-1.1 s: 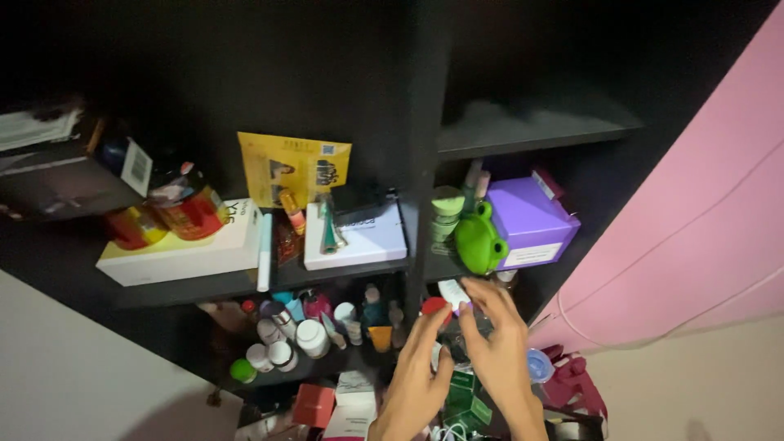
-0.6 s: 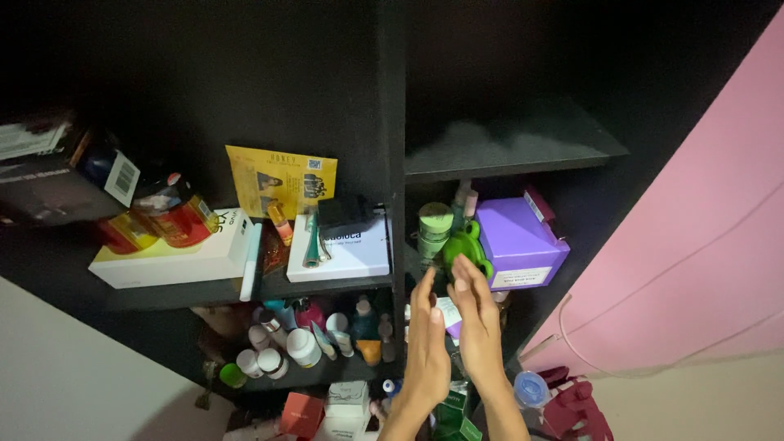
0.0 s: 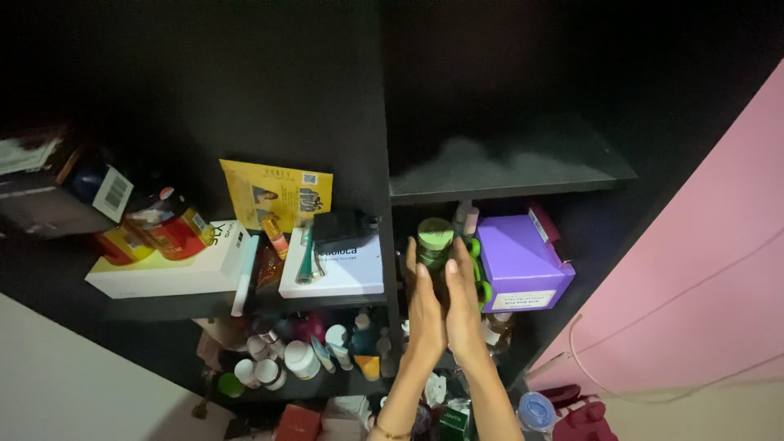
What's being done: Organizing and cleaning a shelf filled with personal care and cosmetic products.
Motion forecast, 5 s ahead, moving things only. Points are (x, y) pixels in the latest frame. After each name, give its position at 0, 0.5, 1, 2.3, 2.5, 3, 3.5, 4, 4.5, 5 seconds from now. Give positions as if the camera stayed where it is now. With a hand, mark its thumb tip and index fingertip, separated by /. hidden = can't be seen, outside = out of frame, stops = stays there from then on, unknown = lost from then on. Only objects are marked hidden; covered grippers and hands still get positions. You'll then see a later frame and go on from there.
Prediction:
small jar with light green lid: (435, 239) (436, 242) (456, 267) (305, 363) (294, 364) (286, 367) (300, 347) (324, 329) (329, 324) (336, 326)
left hand: (420, 267)/(415, 240) (418, 269)/(414, 241) (421, 312)/(429, 263) (248, 415)/(264, 363) (261, 408)/(258, 361) (278, 397)/(261, 354) (291, 365)/(283, 325) (315, 349)/(314, 313) (316, 348)/(317, 310) (318, 357)/(326, 319)
right hand: (455, 262)/(458, 240) (460, 265)/(466, 239) (497, 308)/(496, 266) (297, 410)/(313, 361) (287, 404)/(303, 357) (289, 398)/(296, 364) (310, 377)/(311, 348) (324, 359)/(327, 333) (327, 344)/(330, 323) (326, 344)/(330, 319)

